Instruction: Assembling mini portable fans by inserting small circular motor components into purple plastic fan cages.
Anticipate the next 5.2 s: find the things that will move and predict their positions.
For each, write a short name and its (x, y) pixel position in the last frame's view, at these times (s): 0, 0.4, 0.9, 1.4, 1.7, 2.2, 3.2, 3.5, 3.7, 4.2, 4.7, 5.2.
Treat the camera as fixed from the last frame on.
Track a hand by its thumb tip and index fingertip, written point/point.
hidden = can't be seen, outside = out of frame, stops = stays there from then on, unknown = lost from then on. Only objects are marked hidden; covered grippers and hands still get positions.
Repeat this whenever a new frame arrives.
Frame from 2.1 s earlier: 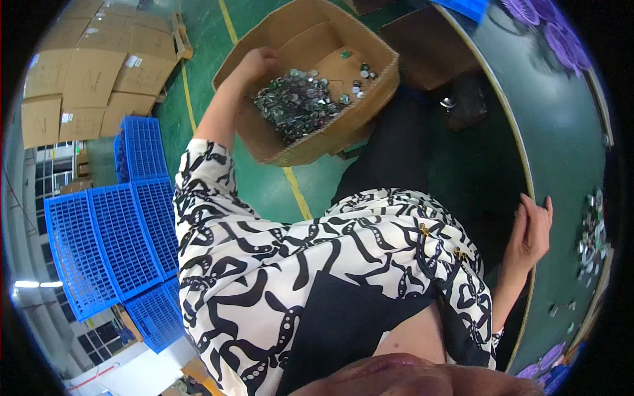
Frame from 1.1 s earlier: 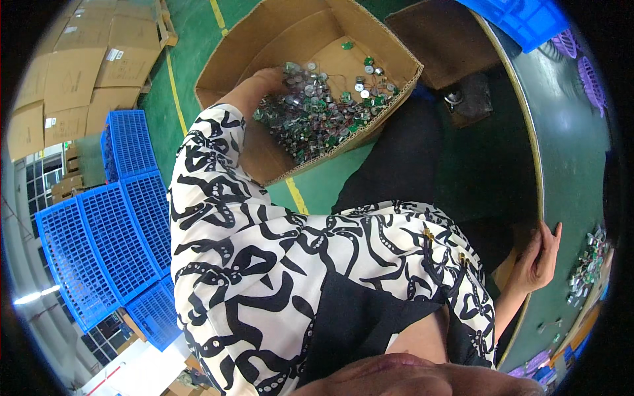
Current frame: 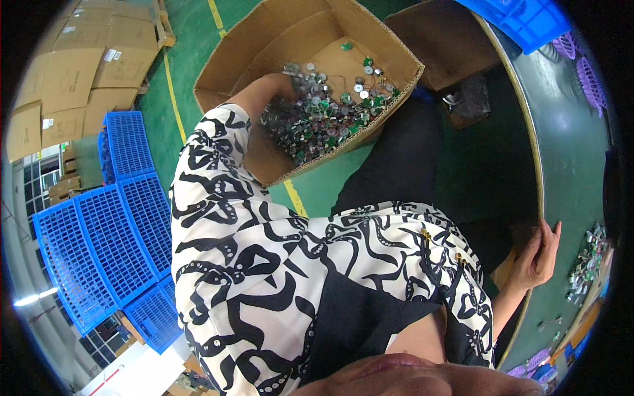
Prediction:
bunch of small motors with wired circuit boards: (299, 104) (298, 103) (295, 105) (304, 107) (306, 78) (266, 21) (595, 234) (575, 229) stops
left hand: (293, 104)/(288, 92) (287, 101)/(286, 88) (290, 105)/(300, 96) (303, 103)/(316, 94) (278, 67)/(290, 53) (202, 7)/outside unknown

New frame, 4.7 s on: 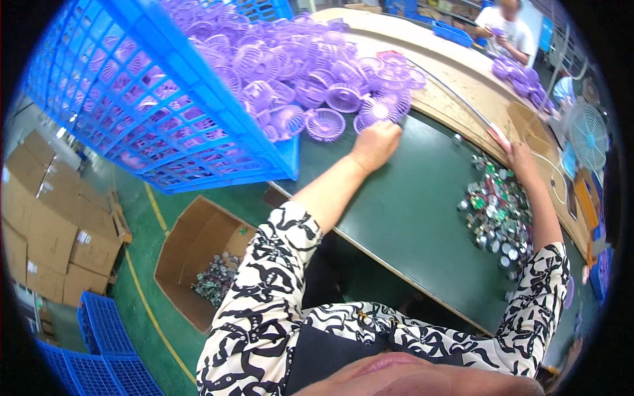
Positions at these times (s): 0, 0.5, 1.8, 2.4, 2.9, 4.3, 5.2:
metal rake rod with pink handle: (456, 98) (433, 33) (358, 72) (436, 61) (266, 52) (449, 140) (281, 49)
heap of purple fan cages: (287, 69) (287, 69) (293, 77) (328, 100) (320, 114) (363, 133) (353, 131)
left hand: (396, 139)/(395, 135) (405, 143)/(403, 140) (433, 211)/(438, 203) (441, 316)/(456, 308) (446, 308)/(467, 297) (432, 334)/(442, 327) (443, 308)/(460, 303)
right hand: (508, 155)/(511, 149) (489, 129)/(489, 119) (478, 157)/(474, 136) (528, 210)/(533, 187) (336, 96)/(328, 76) (544, 249)/(546, 233) (351, 77)/(341, 65)

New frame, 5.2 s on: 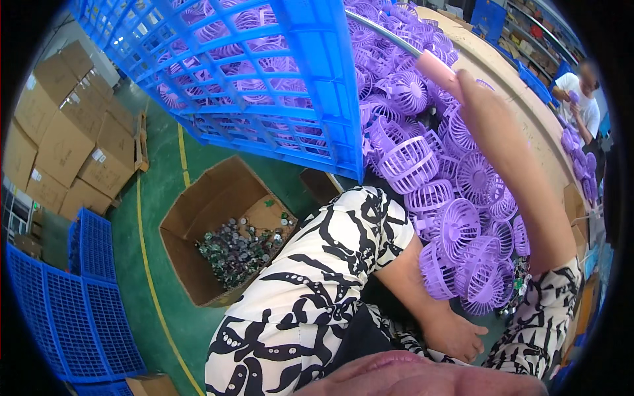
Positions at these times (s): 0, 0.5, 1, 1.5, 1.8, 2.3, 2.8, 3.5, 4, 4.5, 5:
metal rake rod with pink handle: (381, 32) (502, 84) (375, 46) (486, 116) (526, 164) (382, 92) (464, 171) (564, 198) (557, 214) (560, 223) (563, 234)
heap of purple fan cages: (431, 148) (443, 146) (432, 155) (444, 154) (438, 149) (426, 147) (429, 156) (432, 149) stops
purple fan cage: hidden hidden hidden (466, 317) (466, 317) (466, 317) (466, 317) (466, 317) (466, 317) (466, 317) (471, 342)
left hand: (443, 359)/(459, 360) (434, 374)/(447, 376) (433, 368)/(447, 373) (423, 378)/(433, 384) (420, 378)/(433, 384) (421, 379)/(433, 381) (410, 378)/(427, 386) (433, 380)/(449, 386) (427, 360)/(441, 368) (418, 363)/(440, 372) (439, 347)/(457, 362)
right hand: (464, 98)/(459, 81) (551, 234)/(560, 205) (469, 122)/(468, 108) (530, 286)/(540, 266) (528, 332)/(541, 314) (499, 188)/(499, 168) (533, 309)/(540, 293) (504, 354)/(521, 332) (546, 288)/(550, 269) (475, 340)/(489, 320) (478, 354)/(484, 351)

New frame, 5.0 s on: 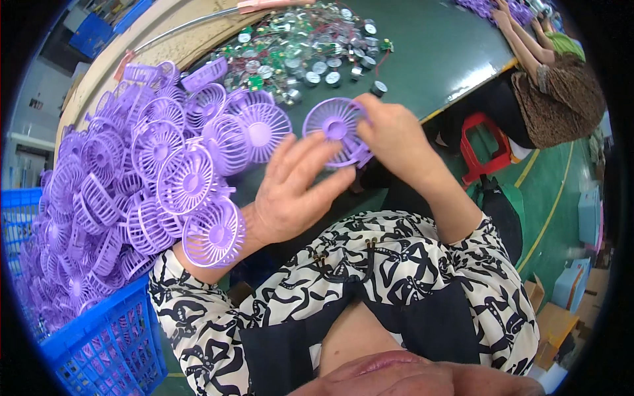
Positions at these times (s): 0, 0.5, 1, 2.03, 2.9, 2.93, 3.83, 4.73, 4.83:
purple fan cage: (337, 131) (332, 127) (333, 129) (351, 140) (422, 79) (433, 72) (469, 55) stops
small round motor with wired board: (378, 89) (379, 80) (403, 86) (344, 141) (418, 83) (428, 75) hidden hidden hidden
purple fan cage: (260, 133) (260, 133) (260, 133) (260, 133) (260, 133) (260, 133) (302, 100) (340, 135) (344, 137)
left hand: (323, 188)/(343, 170) (312, 160)/(322, 143) (311, 164)/(327, 143) (322, 168)/(326, 158) (313, 157)/(315, 123) (309, 154)/(312, 123) (332, 184)/(342, 171) (319, 166)/(325, 142) (323, 169)/(327, 145)
right hand: (357, 119)/(357, 107) (367, 86)/(379, 74) (400, 87)/(411, 87) (360, 145)/(344, 131) (423, 110)/(415, 80) (430, 102)/(423, 72) (327, 102)/(321, 59) (358, 44)/(354, 38) (358, 44)/(356, 40)

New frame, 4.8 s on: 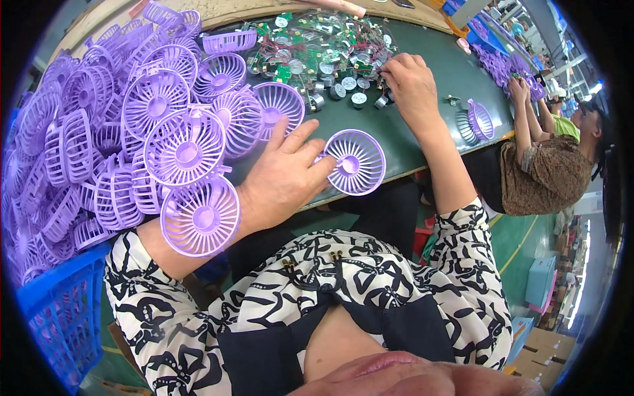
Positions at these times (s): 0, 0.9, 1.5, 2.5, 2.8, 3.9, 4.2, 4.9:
purple fan cage: (353, 162) (361, 190) (356, 175) (390, 156) (462, 129) (472, 133) stops
small round motor with wired board: (381, 101) (385, 143) (387, 152) (390, 158) hidden hidden hidden hidden
purple fan cage: (276, 109) (276, 109) (276, 109) (276, 109) (286, 116) (333, 141) (350, 159) (349, 173)
small round motor with wired board: hidden hidden hidden hidden hidden (401, 86) (352, 99) (381, 144)
left hand: (314, 185)/(329, 163) (316, 202)/(332, 189) (315, 190)/(328, 175) (312, 179)/(331, 149) (295, 170)/(315, 146) (297, 168)/(323, 145) (314, 199)/(336, 184) (313, 205)/(335, 191)
right hand: (387, 74)/(387, 69) (380, 149)/(385, 138) (380, 164)/(386, 145) (391, 187)/(392, 161) (439, 134)/(449, 115) (440, 64)/(439, 65) (350, 107)/(355, 103) (371, 154)/(377, 137)

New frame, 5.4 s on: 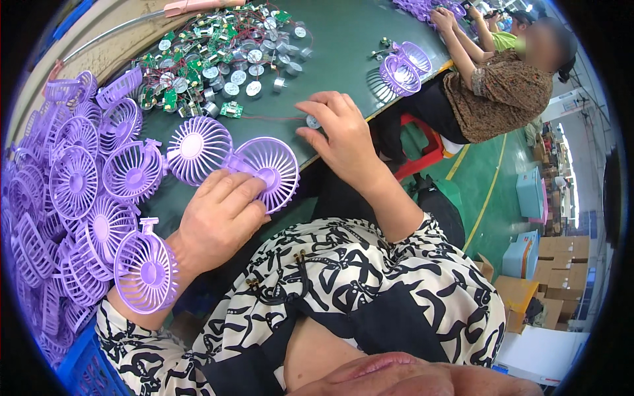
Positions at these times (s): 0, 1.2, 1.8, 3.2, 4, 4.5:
purple fan cage: (263, 174) (274, 172) (288, 184) (283, 175) stops
small round motor with wired board: (313, 122) (308, 119) (318, 124) (280, 175) (280, 173) (277, 171)
left hand: (254, 220)/(255, 206) (237, 201)/(240, 184) (257, 222)/(259, 202) (254, 208)/(256, 194) (255, 204)/(257, 185) (252, 203)/(256, 188)
right hand: (302, 136)/(298, 113) (305, 131)/(305, 113) (314, 136)/(319, 118) (290, 192)/(283, 174) (303, 204)/(278, 180) (300, 199)/(278, 179)

